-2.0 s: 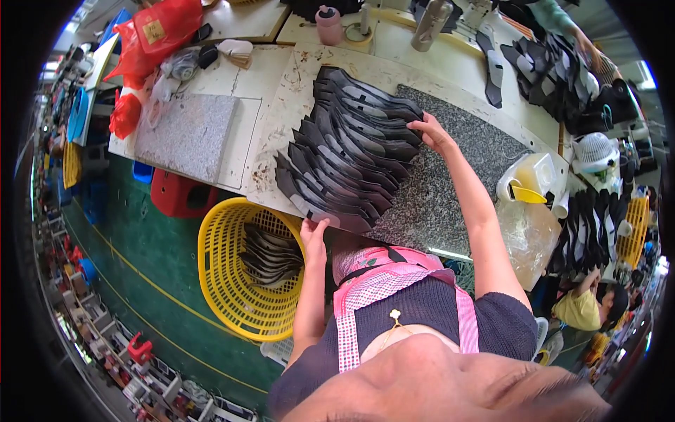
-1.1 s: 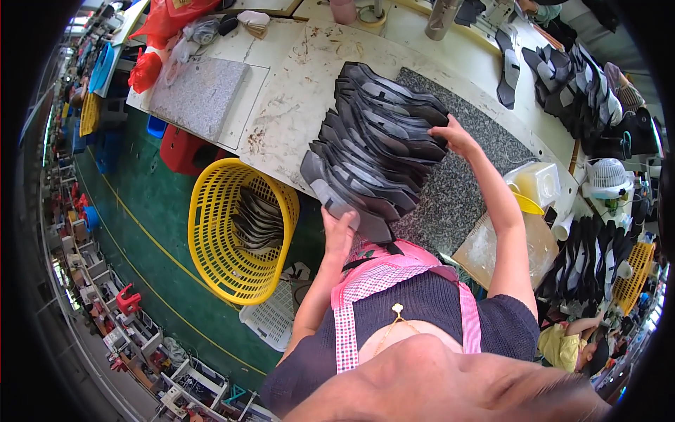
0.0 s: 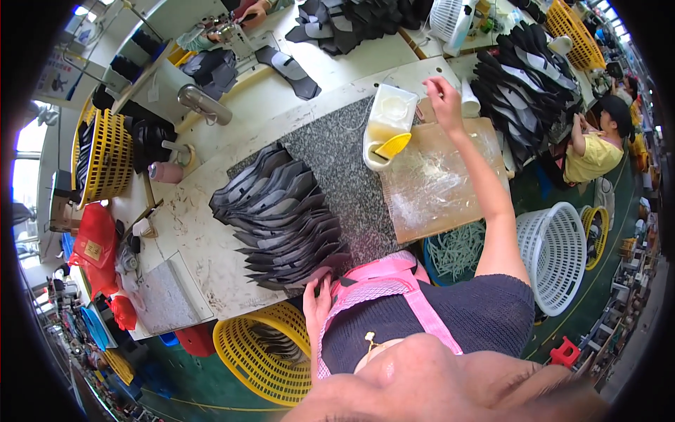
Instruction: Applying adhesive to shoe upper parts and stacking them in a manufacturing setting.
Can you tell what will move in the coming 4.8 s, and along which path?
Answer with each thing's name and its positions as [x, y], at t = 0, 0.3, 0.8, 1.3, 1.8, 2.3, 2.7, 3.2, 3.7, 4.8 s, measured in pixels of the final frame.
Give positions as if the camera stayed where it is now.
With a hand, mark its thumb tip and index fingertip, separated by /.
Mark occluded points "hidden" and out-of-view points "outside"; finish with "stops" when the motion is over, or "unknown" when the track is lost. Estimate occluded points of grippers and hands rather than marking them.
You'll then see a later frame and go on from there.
long thin white tape strip: hidden [408, 62] [392, 47] [334, 143] [286, 132] [298, 198] [284, 198] [308, 219] [290, 205] [257, 170]
small metal thread snips: hidden hidden hidden hidden hidden hidden [397, 161] [326, 216] [351, 158] [279, 144]
left hand: [318, 283]/[319, 275] [306, 309]/[302, 309] [287, 269]/[275, 263] [292, 254]/[299, 262] [208, 340]/[223, 342] [216, 373]/[220, 370] [242, 302]/[247, 297] [269, 270]/[272, 270] [239, 255]/[241, 255] [231, 191]/[231, 193]
right hand: [431, 85]/[427, 83] [393, 86]/[380, 80] [361, 65]/[360, 63] [399, 132]/[394, 126] [406, 108]/[413, 109] [434, 90]/[437, 91] [405, 156]/[385, 160] [314, 222]/[321, 224] [333, 162]/[344, 166] [270, 155]/[278, 153]

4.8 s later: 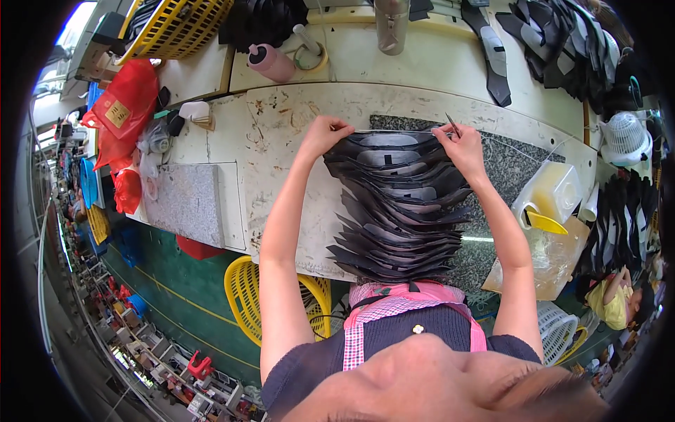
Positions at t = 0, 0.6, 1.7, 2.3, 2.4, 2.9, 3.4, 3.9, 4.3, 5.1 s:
long thin white tape strip: [406, 131] [424, 133] [457, 122] [450, 122] [446, 121] [445, 115] [455, 121] [466, 161] [469, 159] [456, 127]
small metal thread snips: [454, 127] [451, 126] [482, 115] [455, 130] [451, 128] [463, 109] [463, 94] [432, 171] [423, 150] [449, 118]
left hand: [354, 130]/[349, 129] [354, 136]/[346, 135] [419, 137]/[423, 126] [438, 116]/[433, 114] [434, 113]/[429, 113] [400, 105]/[398, 101] [387, 139]/[389, 129] [381, 173]/[382, 170] [360, 147]/[353, 146] [389, 132]/[390, 119]
right hand: [438, 132]/[443, 133] [438, 133]/[446, 134] [475, 108]/[477, 122] [441, 133]/[454, 136] [438, 133]/[451, 134] [447, 110]/[459, 119] [455, 98]/[456, 99] [422, 174]/[427, 171] [418, 152]/[425, 150] [445, 123]/[448, 115]

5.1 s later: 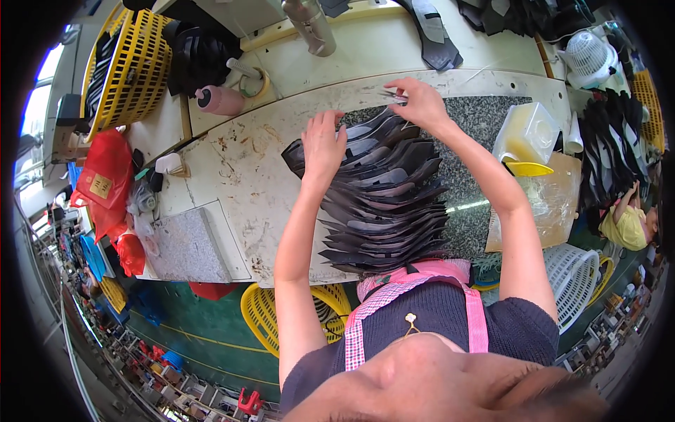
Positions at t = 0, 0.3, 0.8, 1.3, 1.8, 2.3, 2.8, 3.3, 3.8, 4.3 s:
long thin white tape strip: [406, 103] [421, 104] [418, 95] [416, 93] [424, 163] [415, 130] [416, 111] [428, 101] [424, 101] [434, 94]
small metal thread snips: [397, 97] [431, 107] [422, 112] [404, 110] [395, 194] [384, 150] [383, 139] [390, 126] [419, 112] [398, 130]
left hand: [343, 130]/[340, 118] [389, 117]/[389, 106] [385, 110]/[382, 108] [380, 115]/[378, 115] [372, 202]/[372, 198] [331, 164]/[326, 163] [326, 162]/[321, 160] [373, 142]/[367, 131] [382, 130]/[377, 127] [397, 115]/[390, 111]
right hand: [394, 103]/[395, 95] [424, 101]/[434, 118] [410, 117]/[423, 118] [397, 121]/[413, 116] [406, 188]/[391, 181] [379, 154]/[383, 148] [386, 138]/[386, 134] [385, 131]/[386, 124] [408, 111]/[412, 106] [392, 134]/[405, 135]

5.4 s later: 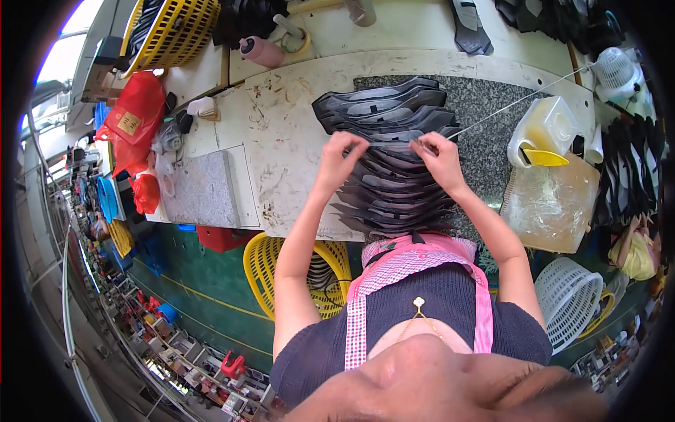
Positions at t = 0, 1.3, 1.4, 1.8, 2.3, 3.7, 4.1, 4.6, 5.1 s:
long thin white tape strip: [464, 130] [473, 86] [477, 82] [471, 74] [482, 126] [473, 88] [473, 76] [481, 143] [479, 121]
small metal thread snips: [425, 146] [440, 118] [435, 117] [446, 127] [443, 144] [441, 114] [444, 121] [439, 164] [434, 143]
left hand: [366, 149]/[365, 146] [438, 93]/[439, 79] [448, 93]/[449, 78] [430, 102]/[430, 99] [370, 142]/[370, 140] [437, 93]/[437, 78] [443, 96]/[442, 98] [376, 156]/[375, 154] [366, 138]/[361, 134]
right hand: [415, 152]/[419, 151] [431, 118]/[447, 127] [425, 117]/[442, 126] [436, 127]/[452, 133] [434, 147]/[439, 147] [436, 116]/[450, 123] [440, 128]/[456, 131] [434, 166]/[436, 162] [433, 144]/[434, 141]

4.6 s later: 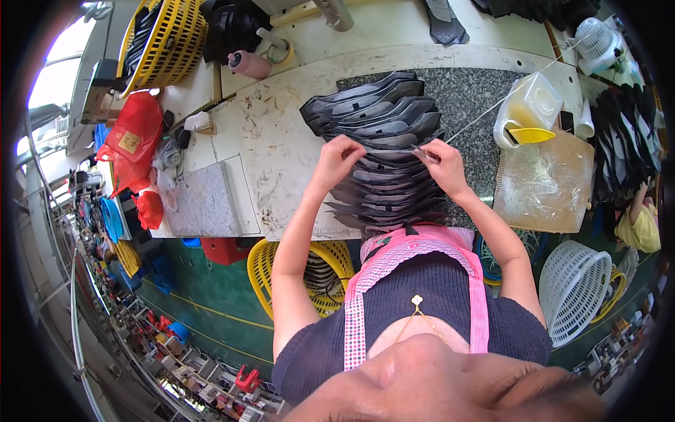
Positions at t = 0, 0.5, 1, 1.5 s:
long thin white tape strip: [464, 129] [460, 108] [465, 88] [462, 87]
small metal thread snips: [425, 154] [419, 135] [437, 116] [430, 123]
left hand: [363, 153]/[362, 152] [353, 138]/[348, 135] [338, 131]/[331, 124] [445, 101]/[442, 89]
right hand: [420, 156]/[422, 153] [418, 136]/[419, 133] [436, 115]/[436, 106] [422, 122]/[435, 132]

